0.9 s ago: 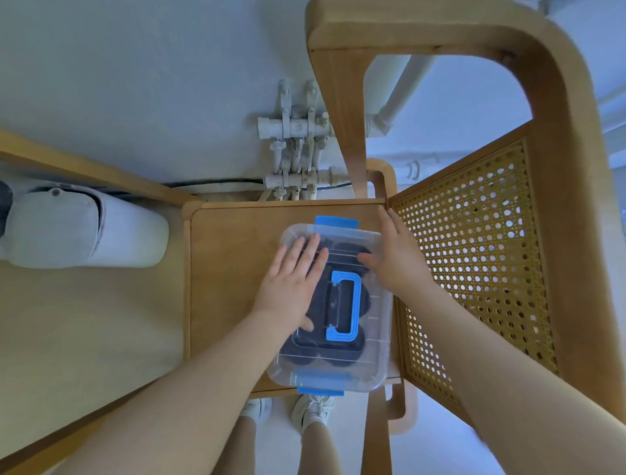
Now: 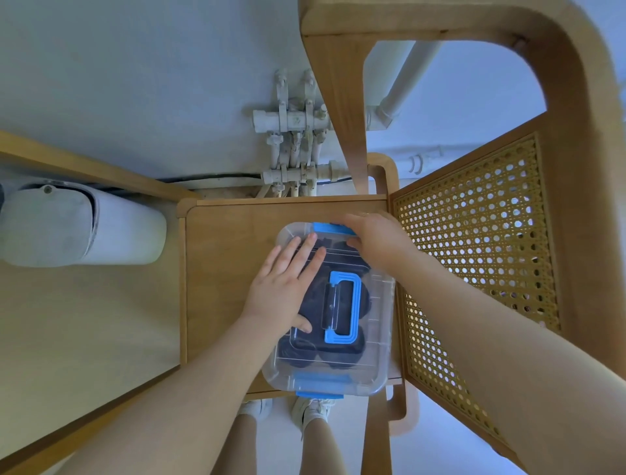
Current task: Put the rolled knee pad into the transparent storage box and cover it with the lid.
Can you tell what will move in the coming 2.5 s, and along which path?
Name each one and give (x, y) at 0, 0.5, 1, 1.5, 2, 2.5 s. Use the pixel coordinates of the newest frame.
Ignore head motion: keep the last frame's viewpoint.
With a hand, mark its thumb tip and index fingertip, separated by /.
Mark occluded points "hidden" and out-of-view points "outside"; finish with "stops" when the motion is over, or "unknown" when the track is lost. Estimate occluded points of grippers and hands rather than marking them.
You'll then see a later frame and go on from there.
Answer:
transparent storage box with blue-handled lid: (330, 309) (285, 248) (281, 250) (286, 253) (363, 312) (370, 297)
left hand: (315, 317)/(318, 238) (305, 270)/(225, 242) (272, 263)/(217, 238) (237, 237)/(200, 220) (321, 251)/(269, 220) (329, 277)/(310, 242)
right hand: (348, 232)/(332, 213) (367, 276)/(409, 251) (334, 270)/(356, 258) (348, 266)/(363, 264) (397, 297)/(391, 296) (394, 303)/(398, 263)

